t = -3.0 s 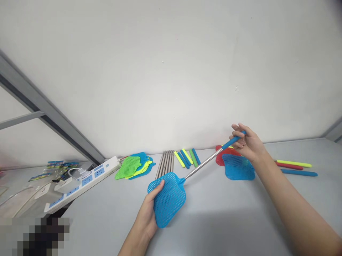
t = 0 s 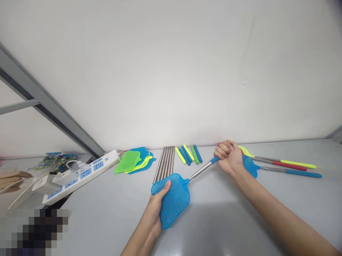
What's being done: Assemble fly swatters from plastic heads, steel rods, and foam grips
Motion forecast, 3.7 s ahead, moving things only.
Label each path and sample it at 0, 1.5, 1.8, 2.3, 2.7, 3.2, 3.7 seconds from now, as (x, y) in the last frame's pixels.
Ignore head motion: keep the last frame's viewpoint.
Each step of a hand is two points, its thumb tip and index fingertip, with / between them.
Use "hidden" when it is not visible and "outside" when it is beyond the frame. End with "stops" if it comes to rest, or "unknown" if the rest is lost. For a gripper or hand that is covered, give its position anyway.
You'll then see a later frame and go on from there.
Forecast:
blue fly swatter head on steel rod: (175, 196) (171, 201) (170, 202) (166, 216) (164, 235) (165, 235) (168, 230)
blue foam grip: (220, 156) (241, 195) (238, 197) (237, 206) (239, 216) (237, 209) (235, 206)
left hand: (172, 182)/(174, 182) (216, 214)/(220, 193) (212, 201)/(215, 203) (209, 211)/(213, 214) (211, 227)/(217, 227) (214, 218)/(218, 223) (209, 216)/(213, 219)
right hand: (227, 141)/(233, 151) (249, 185)/(253, 193) (248, 188)/(249, 196) (244, 193)/(247, 204) (247, 201)/(251, 217) (245, 193)/(249, 210) (242, 188)/(251, 207)

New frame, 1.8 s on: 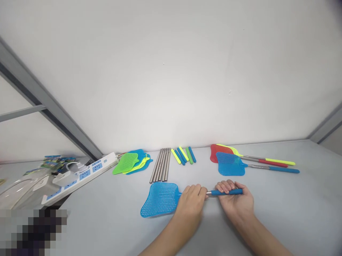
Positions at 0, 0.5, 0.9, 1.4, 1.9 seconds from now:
blue fly swatter head on steel rod: (166, 198) (162, 211) (160, 229) (161, 228) (164, 225)
blue foam grip: (227, 192) (226, 200) (227, 208) (225, 202) (224, 199)
left hand: (204, 196)/(207, 198) (201, 205)/(205, 209) (203, 220)/(208, 220) (205, 211)/(209, 216) (201, 210)/(205, 213)
right hand: (235, 183)/(236, 191) (232, 188)/(234, 198) (234, 194)/(237, 209) (232, 187)/(235, 202) (229, 183)/(237, 200)

